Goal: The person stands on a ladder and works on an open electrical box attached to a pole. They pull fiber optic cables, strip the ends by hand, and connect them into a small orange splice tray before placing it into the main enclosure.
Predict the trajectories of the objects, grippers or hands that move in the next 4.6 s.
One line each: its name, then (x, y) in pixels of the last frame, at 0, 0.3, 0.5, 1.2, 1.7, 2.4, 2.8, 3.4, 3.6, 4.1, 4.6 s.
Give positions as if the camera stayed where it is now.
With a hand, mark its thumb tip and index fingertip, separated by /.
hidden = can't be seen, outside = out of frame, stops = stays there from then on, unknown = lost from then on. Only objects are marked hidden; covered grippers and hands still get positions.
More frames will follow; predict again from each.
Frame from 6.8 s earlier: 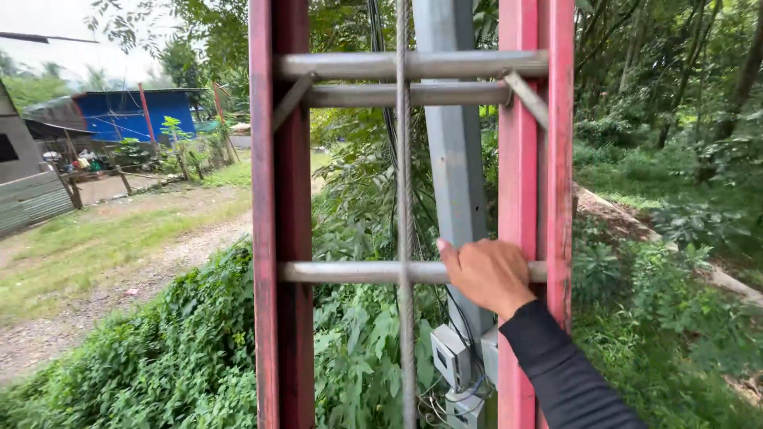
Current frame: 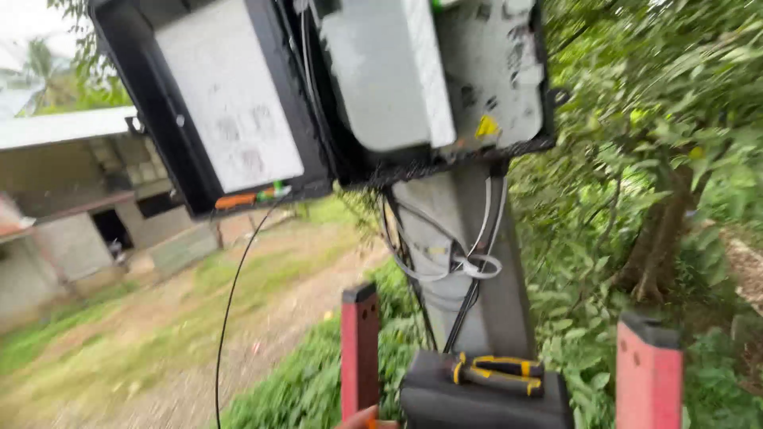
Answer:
thin black fiber cable with orange tip: (227, 316) (159, 411) (221, 361) outside outside outside outside outside outside outside outside
left hand: (386, 426)/(383, 405) outside/(389, 424) outside outside outside outside outside outside outside outside outside

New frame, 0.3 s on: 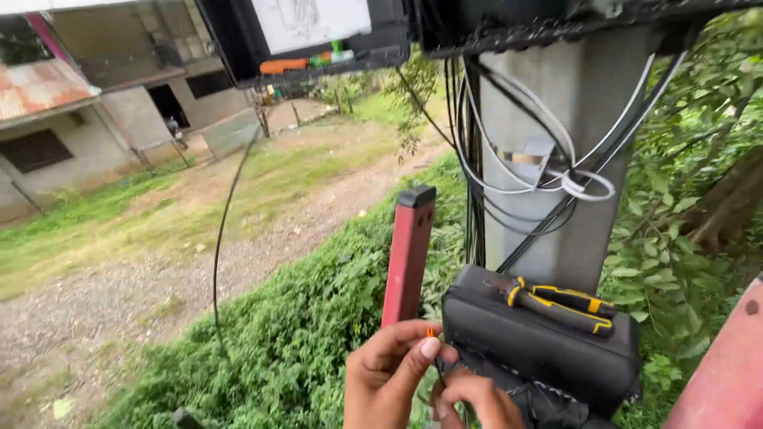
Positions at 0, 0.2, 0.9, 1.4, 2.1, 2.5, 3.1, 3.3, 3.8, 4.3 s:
thin black fiber cable with orange tip: (216, 286) (273, 249) (324, 346) (335, 392) (351, 379) (349, 378) (347, 372) (354, 382) (354, 381) (349, 384)
left hand: (432, 349)/(436, 333) (435, 359)/(439, 345) outside outside outside outside outside outside outside outside
right hand: (446, 409)/(460, 397) (446, 394)/(456, 368) (554, 391)/(555, 381) (542, 390)/(548, 384) (539, 391)/(548, 384) (536, 390)/(544, 384) (537, 390)/(545, 384) (535, 392)/(544, 387) stops

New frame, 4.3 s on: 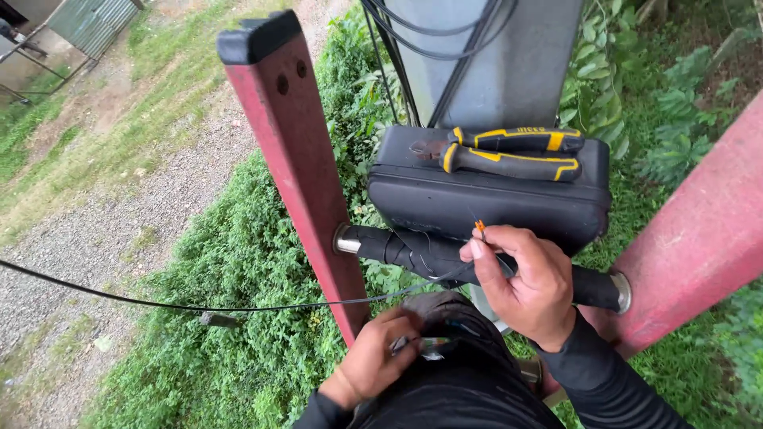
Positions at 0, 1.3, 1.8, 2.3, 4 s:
thin black fiber cable with orange tip: (250, 310) hidden hidden (80, 207) (539, 230)

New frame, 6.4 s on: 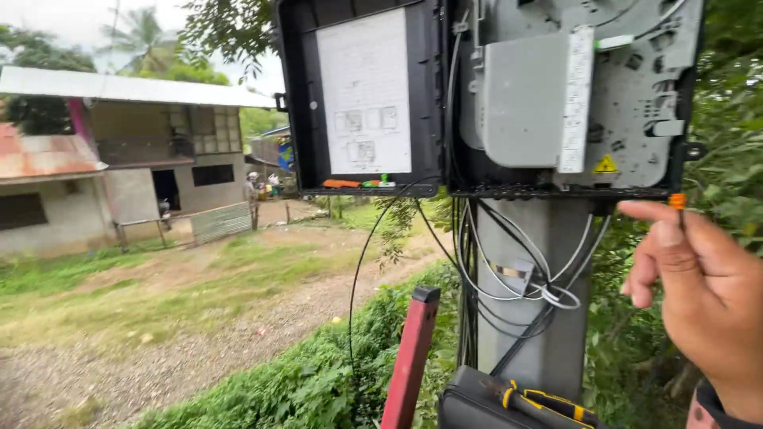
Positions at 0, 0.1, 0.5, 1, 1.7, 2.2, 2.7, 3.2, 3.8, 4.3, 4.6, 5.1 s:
thin black fiber cable with orange tip: (352, 316) (323, 322) (325, 330) (310, 347) (346, 354) (383, 194) (395, 395) outside outside outside outside outside
slim orange fiber holder: (341, 184) (341, 184) (341, 184) (347, 182) (329, 186) (304, 280) outside outside outside outside outside outside
small green and white fiber connector: (377, 184) (377, 184) (377, 184) (377, 184) (364, 183) (348, 239) outside hidden hidden hidden outside outside
right hand: (655, 225)/(626, 208) (549, 225)/(537, 205) (546, 262)/(527, 241) (436, 227)/(433, 215) (372, 165)/(373, 161) (361, 234)/(364, 229) outside outside outside outside outside outside

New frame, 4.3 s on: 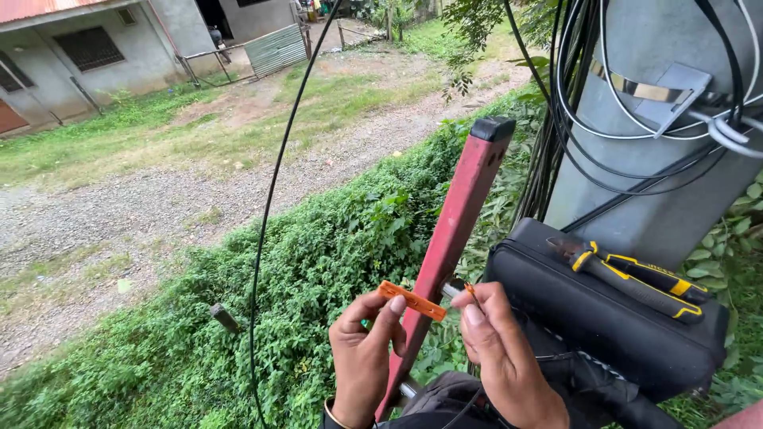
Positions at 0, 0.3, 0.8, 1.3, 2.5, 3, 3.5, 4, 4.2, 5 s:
thin black fiber cable with orange tip: (256, 274) (263, 280) (273, 286) (266, 283) (285, 220) (353, 255) (399, 250) (391, 257) (396, 263) (372, 245)
slim orange fiber holder: (411, 300) (419, 305) (419, 307) (424, 313) (406, 378) (425, 389) (466, 394) (448, 376) stops
left hand: (398, 303)/(403, 298) (411, 312)/(414, 306) (417, 317)/(420, 311) (418, 318)/(423, 314) (391, 374)/(394, 367) (421, 397)/(419, 399) (460, 400)/(458, 392) (445, 383)/(437, 377) stops
right hand: (464, 313)/(454, 309) (445, 323)/(433, 288) (431, 325)/(437, 310) (442, 327)/(446, 314) outside/(505, 420) (495, 427)/(482, 402) (476, 416)/(473, 379) outside/(470, 393) outside/(463, 397) (492, 419)/(472, 389)

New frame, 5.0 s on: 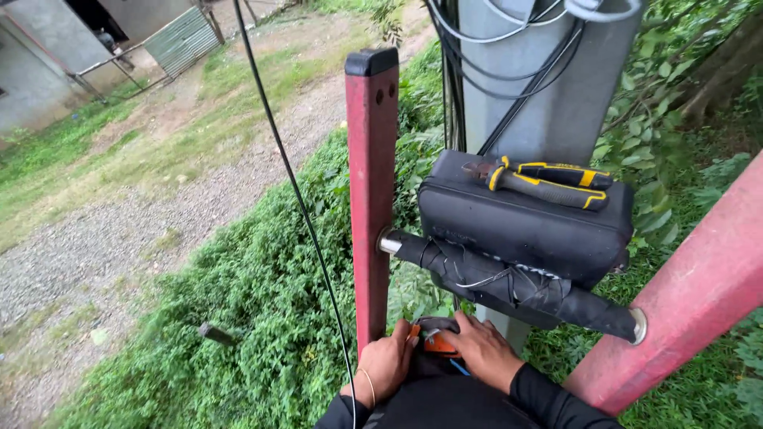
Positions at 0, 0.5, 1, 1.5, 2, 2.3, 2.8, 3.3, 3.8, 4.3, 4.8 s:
thin black fiber cable with orange tip: (310, 226) (327, 238) (317, 238) (322, 230) (232, 229) (147, 259) (171, 260) (135, 241) (152, 255) (260, 243) (296, 249)
slim orange fiber holder: (414, 331) (415, 326) (419, 319) (399, 321) (330, 296) (328, 284) (371, 286) (400, 296) (402, 276) (381, 299) (353, 328)
small green and white fiber connector: hidden hidden hidden hidden hidden hidden hidden hidden (348, 293) (334, 306) (314, 333)
orange fiber cleaver: (439, 342) (441, 344) (444, 349) (445, 331) (386, 311) (367, 306) (402, 330) (436, 238) (399, 268) (364, 298) (349, 310)
left hand: (415, 337)/(405, 333) (414, 336)/(406, 331) (417, 326)/(410, 323) (400, 327)/(395, 321) (334, 298)/(343, 293) (317, 286)/(334, 288) (347, 283)/(365, 285) (379, 298)/(388, 294) (396, 293)/(394, 291) (378, 296)/(355, 245) (365, 319)/(351, 274)
right hand: (466, 351)/(442, 331) (463, 357)/(443, 329) (462, 369)/(441, 323) (454, 360)/(438, 318) (404, 312)/(390, 291) (370, 315)/(378, 279) (398, 282)/(403, 272) (434, 183)/(444, 170) (344, 251)/(348, 227) (336, 290)/(316, 267) (440, 305)/(404, 297)

